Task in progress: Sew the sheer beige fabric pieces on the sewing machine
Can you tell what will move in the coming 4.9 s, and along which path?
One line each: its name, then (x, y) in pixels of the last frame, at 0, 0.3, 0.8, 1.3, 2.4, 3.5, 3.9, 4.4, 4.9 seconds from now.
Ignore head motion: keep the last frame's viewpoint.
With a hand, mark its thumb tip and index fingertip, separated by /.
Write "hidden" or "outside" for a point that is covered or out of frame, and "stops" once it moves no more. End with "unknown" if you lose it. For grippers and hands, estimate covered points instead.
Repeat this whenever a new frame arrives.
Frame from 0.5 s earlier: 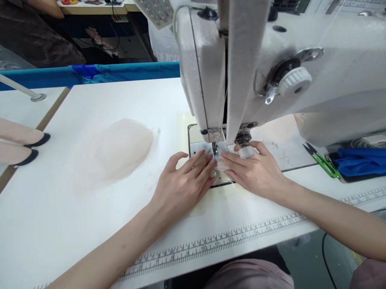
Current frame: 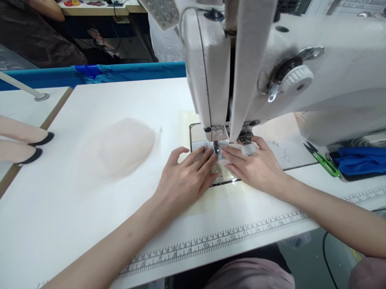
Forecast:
left hand: (216, 171)/(219, 157) (216, 170)/(219, 156) (215, 171)/(219, 156) (213, 168)/(213, 155) (221, 176)/(218, 160) (222, 177)/(220, 157) (215, 178)/(221, 167) (214, 178)/(222, 167) (213, 173)/(220, 162)
right hand: (227, 162)/(225, 156) (227, 160)/(226, 156) (227, 159)/(225, 154) (228, 158)/(229, 151) (240, 161)/(224, 161) (236, 161)/(224, 155) (234, 165)/(221, 166) (233, 168)/(222, 166) (237, 161)/(224, 161)

